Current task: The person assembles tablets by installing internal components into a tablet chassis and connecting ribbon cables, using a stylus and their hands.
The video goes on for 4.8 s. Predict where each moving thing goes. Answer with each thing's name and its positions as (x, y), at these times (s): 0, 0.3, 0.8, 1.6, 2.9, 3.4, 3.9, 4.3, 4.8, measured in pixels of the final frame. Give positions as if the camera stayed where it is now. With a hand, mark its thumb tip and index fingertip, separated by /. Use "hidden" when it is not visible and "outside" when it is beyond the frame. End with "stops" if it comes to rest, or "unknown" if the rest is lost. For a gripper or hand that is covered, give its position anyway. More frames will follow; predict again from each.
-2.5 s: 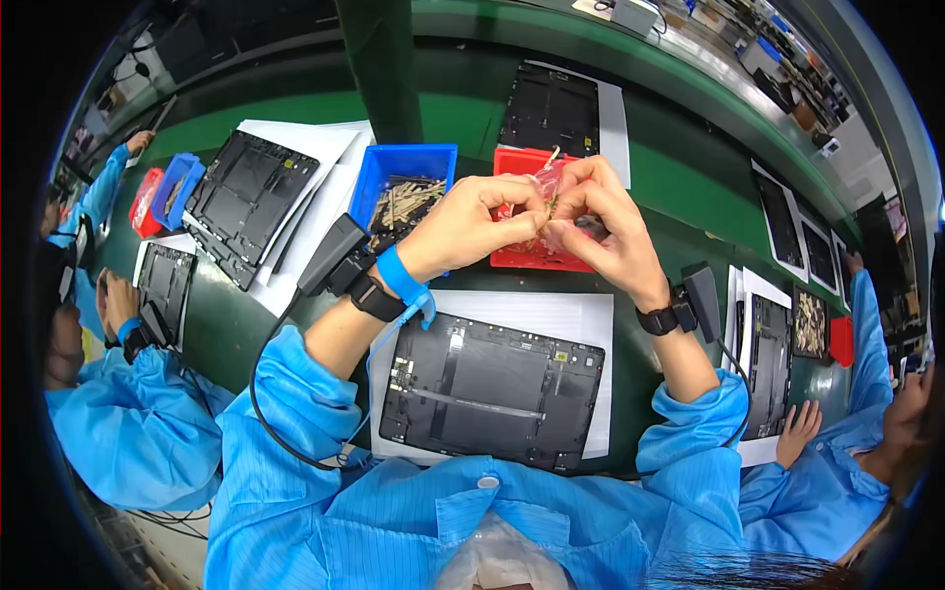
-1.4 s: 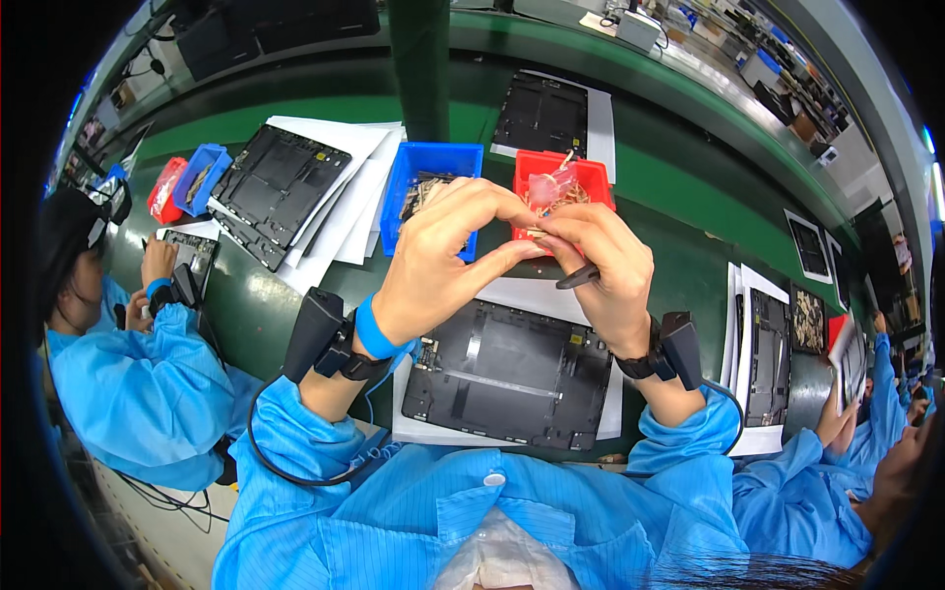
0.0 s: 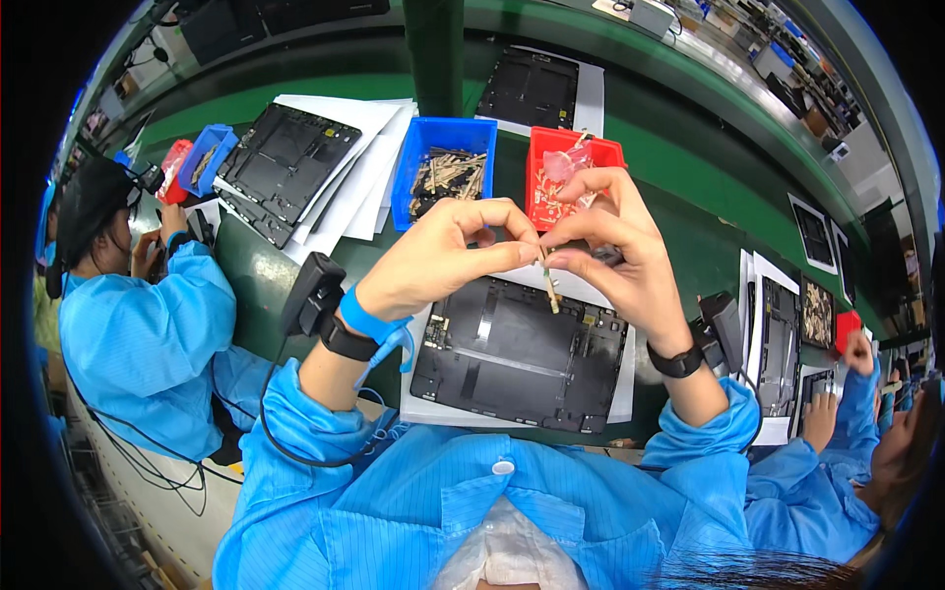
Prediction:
black stylus-like tweezers: (598, 254) (585, 260) (626, 194) (543, 378) (536, 280) (539, 278) (539, 277) (537, 277) (531, 282)
small gold and black flex strip: (549, 283) (541, 297) (530, 257) (502, 305) (479, 274) stops
left hand: (529, 252)/(527, 255) (538, 272)/(536, 270) (507, 246)/(508, 246) (483, 299)/(489, 305) (459, 315)/(468, 287) (461, 316)/(471, 287) (460, 316)/(472, 287) stops
right hand: (549, 264)/(550, 229) (547, 283)/(546, 252) (580, 205)/(588, 194) (522, 363)/(520, 344) (507, 283)/(510, 272) stops

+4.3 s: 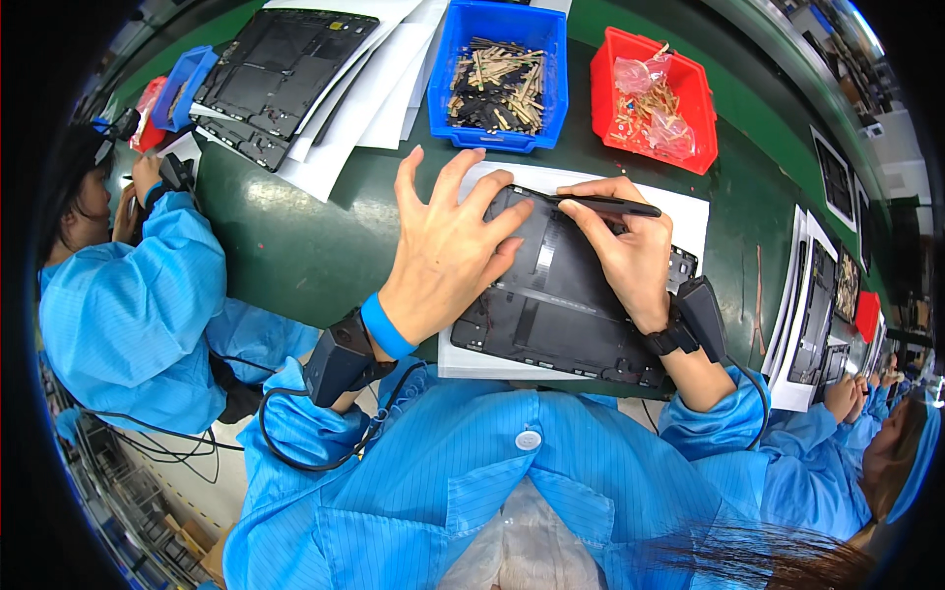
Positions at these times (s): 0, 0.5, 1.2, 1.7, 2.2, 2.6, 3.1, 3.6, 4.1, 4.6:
black stylus-like tweezers: (605, 204) (599, 209) (628, 211) (625, 211) (620, 222) (621, 222) (619, 226) (618, 230) (652, 227) (650, 227)
small gold and black flex strip: (533, 193) (540, 195) (556, 203) (557, 203) (559, 204) stops
left hand: (506, 243)/(527, 208) (507, 235)/(528, 204) (509, 235)/(542, 204) (512, 237)/(544, 206) (513, 237)/(560, 211) (513, 240)/(558, 212) (512, 248)/(559, 212) stops
right hand: (567, 206)/(571, 192) (562, 209)/(569, 193) (590, 214)/(594, 197) (590, 212)/(592, 200) (586, 220)/(590, 202) (586, 223)/(589, 204) (584, 225)/(589, 206) (584, 227)/(588, 205) (606, 225)/(614, 207) unknown

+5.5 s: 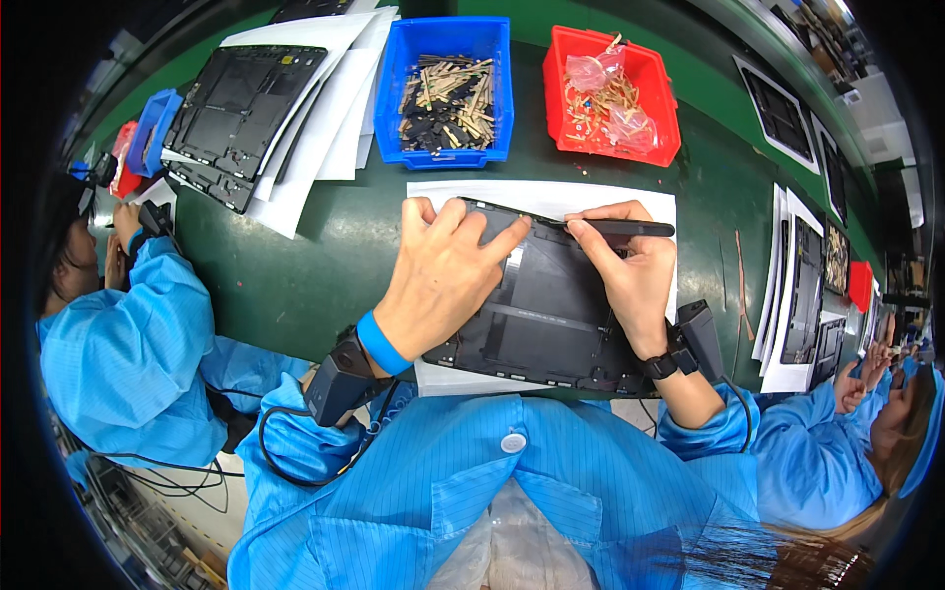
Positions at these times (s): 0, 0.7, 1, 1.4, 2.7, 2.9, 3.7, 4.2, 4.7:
black stylus-like tweezers: (614, 227) (618, 223) (605, 235) (600, 243) (598, 242) (599, 244) (597, 245) (597, 251) (602, 257)
right hand: (575, 223)/(582, 216) (574, 222)/(581, 217) (568, 229)/(578, 220) (567, 235)/(576, 226) (565, 235)/(577, 226) (566, 235)/(577, 228) (565, 238)/(577, 229) (565, 241)/(577, 230) (567, 248)/(580, 235)

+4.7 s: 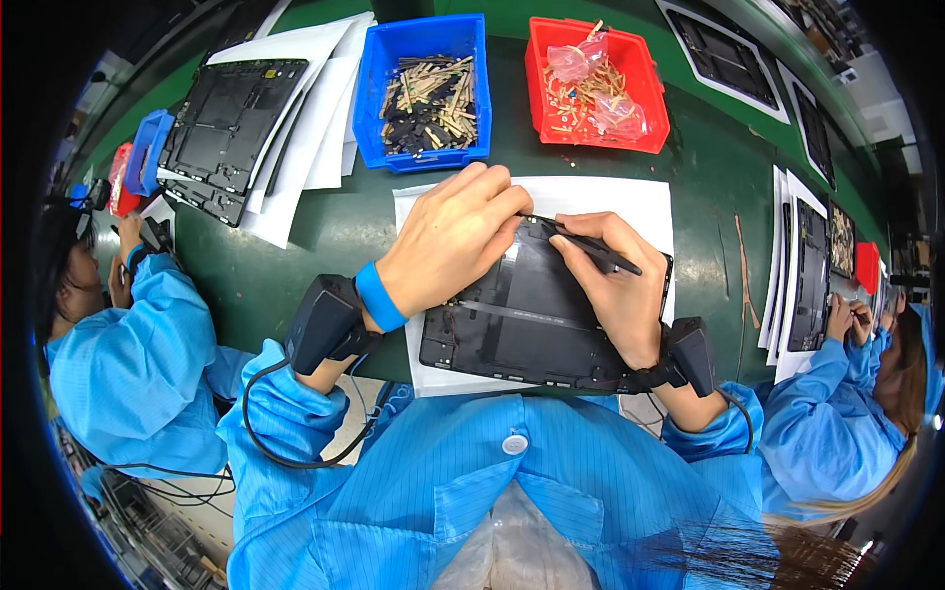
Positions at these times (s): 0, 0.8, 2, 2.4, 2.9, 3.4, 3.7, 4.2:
black stylus-like tweezers: (595, 249) (560, 294) (566, 299) (593, 267) (593, 264) (592, 266) (590, 268) (649, 239)
left hand: (510, 221)/(519, 209) (538, 224)/(548, 215) (535, 229)/(541, 218) (490, 225)/(495, 216) (568, 38)/outside (534, 214)/(533, 206) (537, 218)/(537, 209) (542, 220)/(545, 205)
right hand: (558, 242)/(572, 228) (548, 288)/(550, 280) (552, 284)/(555, 272) (561, 251)/(576, 243) (564, 245)/(576, 239) (564, 250)/(574, 243) (564, 249)/(574, 242) (610, 214)/(616, 208)

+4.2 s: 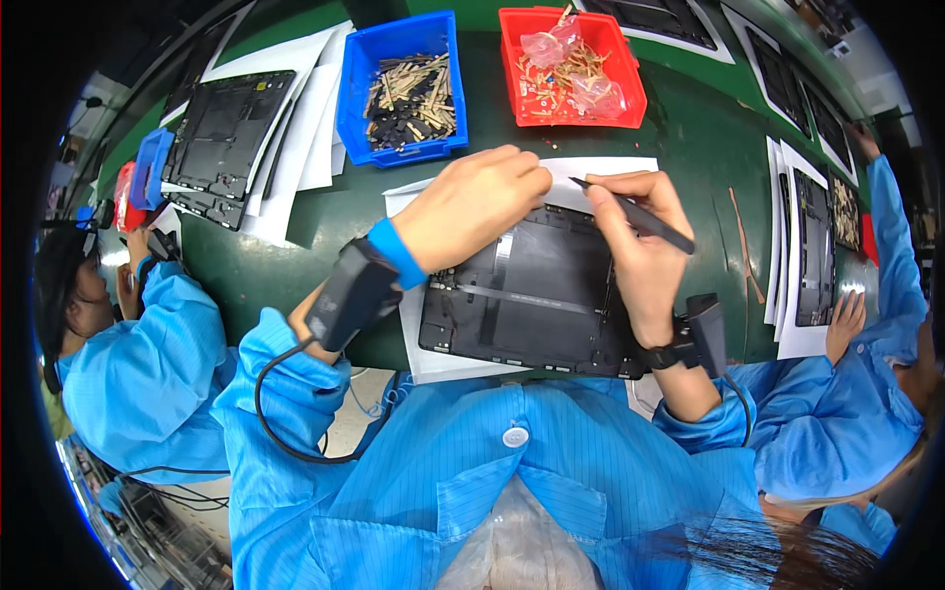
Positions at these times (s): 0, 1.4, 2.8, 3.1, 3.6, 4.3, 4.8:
black stylus-like tweezers: (638, 215) (526, 231) (583, 225) (579, 237) (578, 243) (584, 215) (556, 218)
left hand: (531, 205)/(532, 190) (474, 239)/(496, 208) (455, 216)/(449, 209) (452, 246)/(460, 226) (461, 275)/(485, 239) (459, 267)/(485, 234) (461, 267)/(484, 234)
right hand: (595, 193)/(602, 187) (536, 214)/(534, 203) (598, 225)/(597, 211) (584, 232)/(586, 220) (584, 239)/(585, 224) (578, 218)/(581, 209) (522, 228)/(521, 213)

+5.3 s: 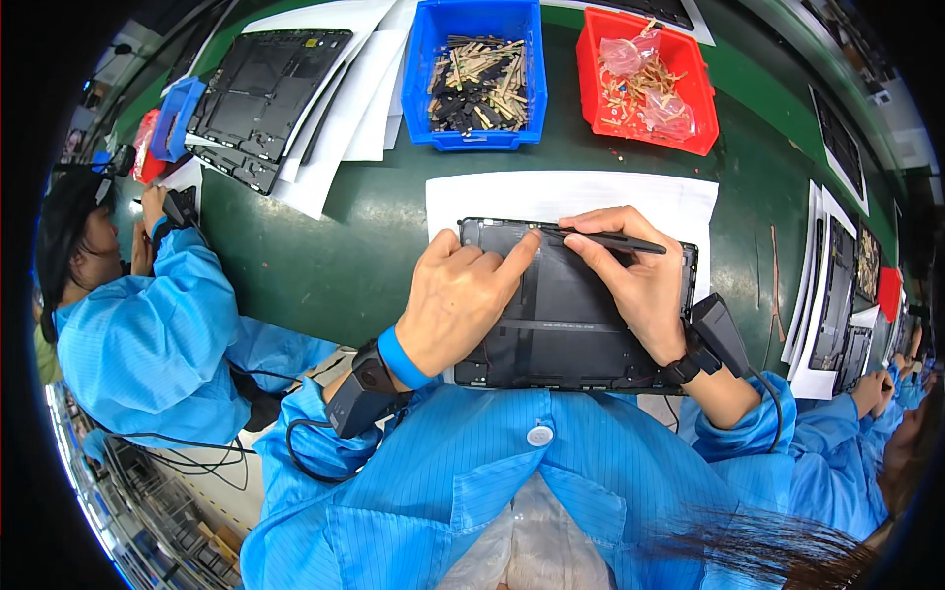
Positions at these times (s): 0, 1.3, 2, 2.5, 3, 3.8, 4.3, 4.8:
black stylus-like tweezers: (608, 239) (611, 243) (609, 244) (609, 245) (602, 256) (605, 252) (699, 214) (651, 234)
left hand: (502, 266)/(534, 236) (505, 267)/(536, 234) (502, 271)/(535, 236) (502, 268)/(536, 236) (502, 272)/(534, 236) (501, 273)/(534, 236) (492, 256)/(517, 231) (473, 214)/(469, 202)
right hand: (573, 239)/(574, 225) (574, 245)/(574, 226) (574, 247)/(574, 228) (573, 250)/(574, 231) (569, 255)/(571, 234) (571, 252)/(572, 233) (661, 206)/(648, 193) (666, 234)/(670, 224)

